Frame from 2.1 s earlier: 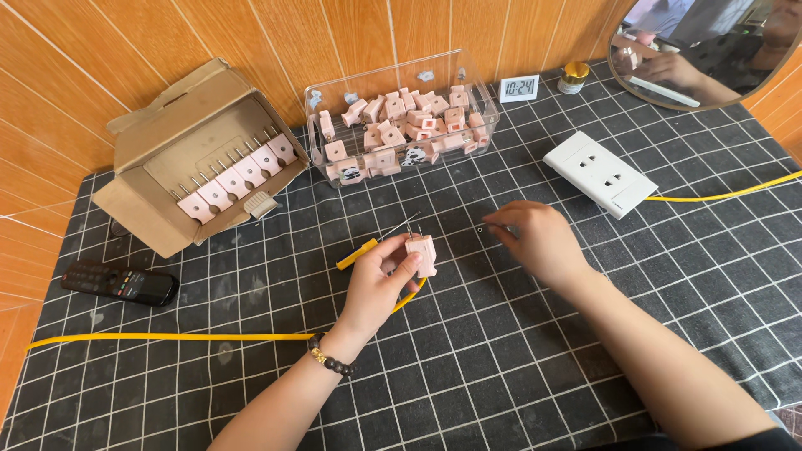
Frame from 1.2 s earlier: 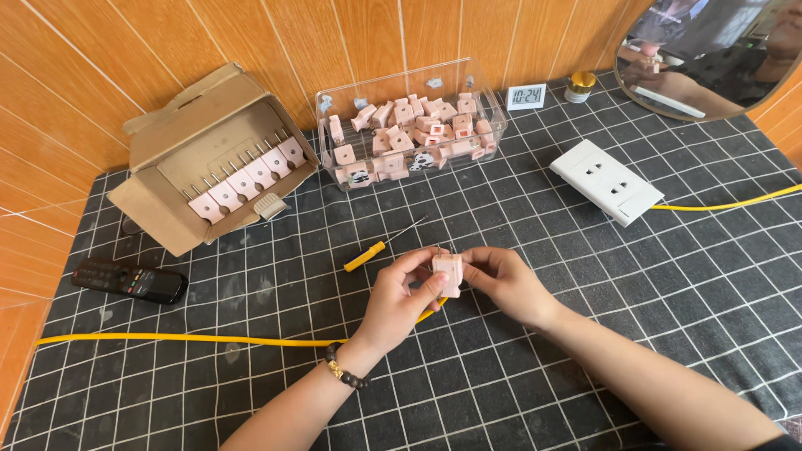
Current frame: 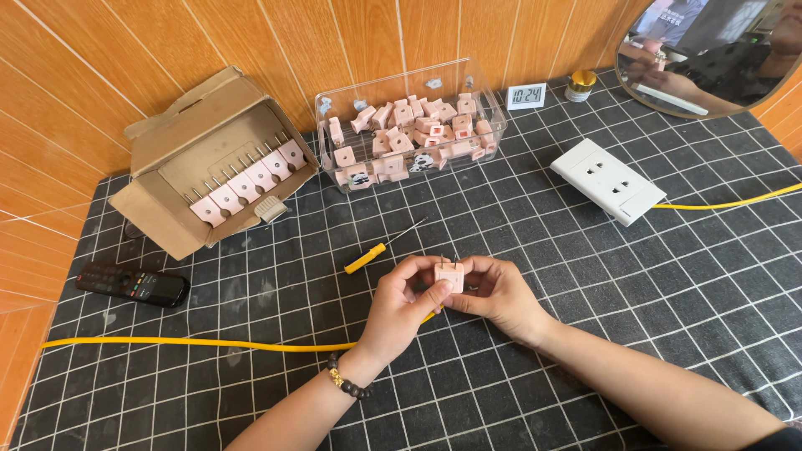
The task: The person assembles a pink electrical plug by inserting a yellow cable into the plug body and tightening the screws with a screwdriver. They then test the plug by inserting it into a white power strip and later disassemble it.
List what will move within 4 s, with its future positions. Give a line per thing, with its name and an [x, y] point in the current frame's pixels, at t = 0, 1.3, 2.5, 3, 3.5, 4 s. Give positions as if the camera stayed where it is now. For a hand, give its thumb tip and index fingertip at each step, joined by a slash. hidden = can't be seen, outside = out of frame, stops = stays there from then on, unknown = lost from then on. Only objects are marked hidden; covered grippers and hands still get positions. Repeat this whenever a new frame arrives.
pink plug with yellow cable: [449, 277] [475, 231] [471, 234] [464, 238] stops
yellow and blue screwdriver: [367, 258] [414, 272] [408, 277] [417, 281] [415, 280] [431, 276]
left hand: [451, 285]/[449, 263] [423, 275]/[427, 262] [420, 276]/[432, 269] [418, 282]/[426, 279] [413, 277]/[431, 267] [443, 290]/[426, 260]
right hand: [441, 304]/[445, 282] [463, 247]/[468, 237] [458, 250]/[465, 240] [456, 256]/[465, 246] stops

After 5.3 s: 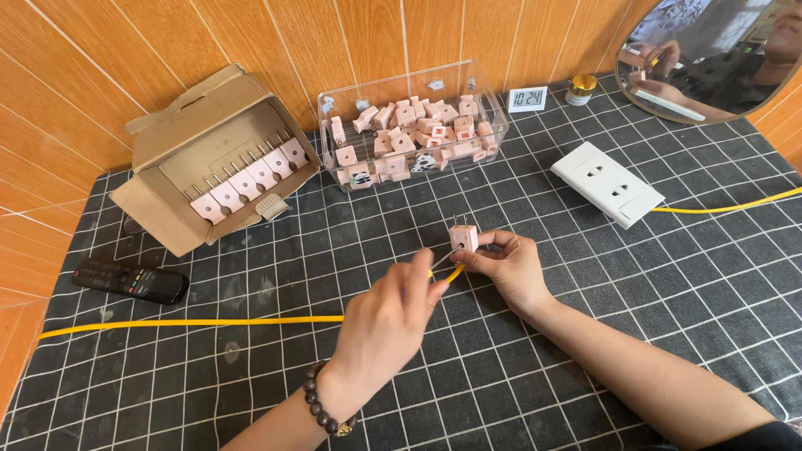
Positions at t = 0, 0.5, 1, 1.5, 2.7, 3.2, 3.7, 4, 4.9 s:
pink plug with yellow cable: [464, 241] [463, 240] [462, 239] [460, 238] [477, 228] [474, 232] [472, 232] [474, 229] [479, 264]
yellow and blue screwdriver: [430, 274] [412, 278] [439, 267] [441, 266] [418, 259] [388, 260] [415, 255] [359, 232] [343, 243]
left hand: [446, 285]/[426, 256] [412, 280]/[431, 264] [431, 288]/[458, 282] [430, 285]/[456, 288] [413, 271]/[429, 247] [407, 259]/[415, 257] [398, 265]/[423, 252] [366, 239]/[370, 225] [472, 314]/[470, 291]
right hand: [457, 257]/[466, 248] [458, 257]/[465, 246] [457, 256]/[461, 244] [456, 254]/[460, 242] [468, 244]/[482, 226] [467, 248]/[481, 229] [464, 247]/[476, 231] [462, 238]/[466, 227] [486, 255]/[474, 263]

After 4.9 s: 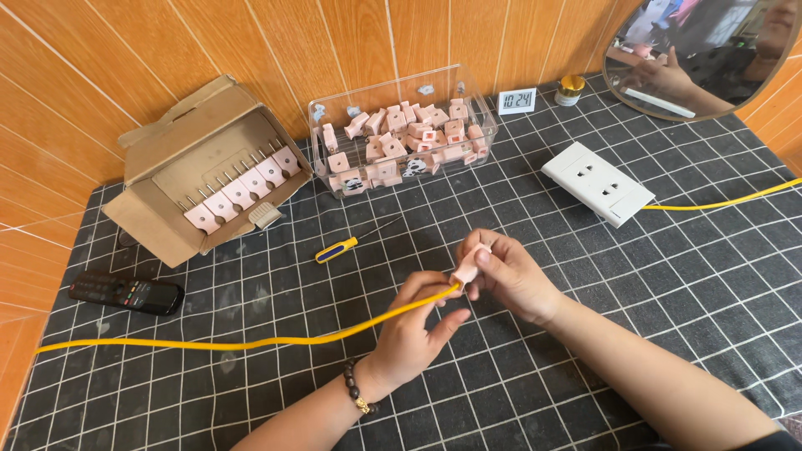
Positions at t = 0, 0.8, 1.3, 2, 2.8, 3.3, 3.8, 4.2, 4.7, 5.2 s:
pink plug with yellow cable: [470, 264] [445, 280] [431, 274] [431, 283] [424, 275] stops
white power strip: [598, 183] [569, 184] [451, 286] [452, 287] [449, 277] stops
left hand: [465, 314]/[461, 292] [436, 295]/[436, 275] [441, 285]/[435, 262] [442, 315]/[433, 255] [435, 313]/[409, 242] [425, 297]/[403, 236] [439, 280]/[435, 261] [433, 279]/[433, 256] [435, 314]/[423, 251] [438, 313]/[429, 251]
right hand: [476, 255]/[466, 263] [550, 213]/[583, 154] [449, 325]/[438, 241] [450, 325]/[440, 241] [461, 317]/[452, 227] [460, 313]/[446, 244] [460, 314]/[446, 245] [457, 314]/[444, 244] [462, 314]/[448, 234] [460, 314]/[443, 243]

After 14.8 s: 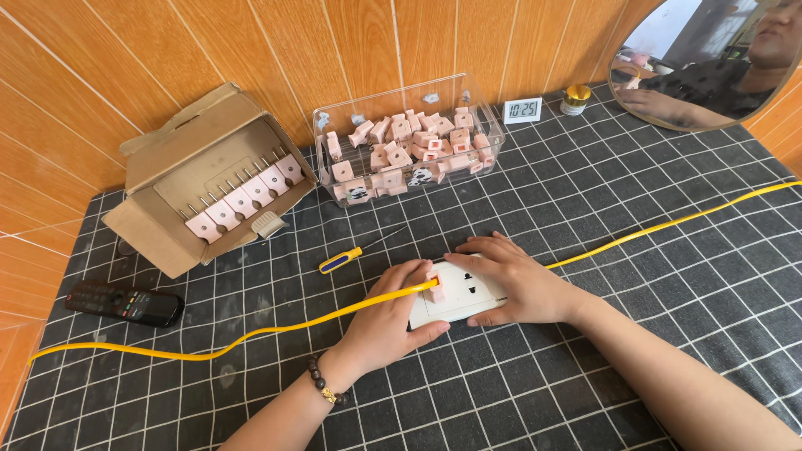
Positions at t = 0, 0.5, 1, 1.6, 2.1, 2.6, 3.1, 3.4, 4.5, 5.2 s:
pink plug with yellow cable: [435, 288] [435, 288] [435, 288] [435, 288] [435, 288] [435, 288] [435, 288] [435, 288] [435, 288] [472, 260]
right hand: [468, 327]/[449, 256] [468, 327]/[449, 256] [470, 327]/[448, 259] [470, 327]/[447, 259] [470, 327]/[448, 259] [470, 327]/[448, 257] [469, 327]/[447, 259] [470, 327]/[451, 246] [459, 332]/[438, 257] [460, 281]/[455, 249]

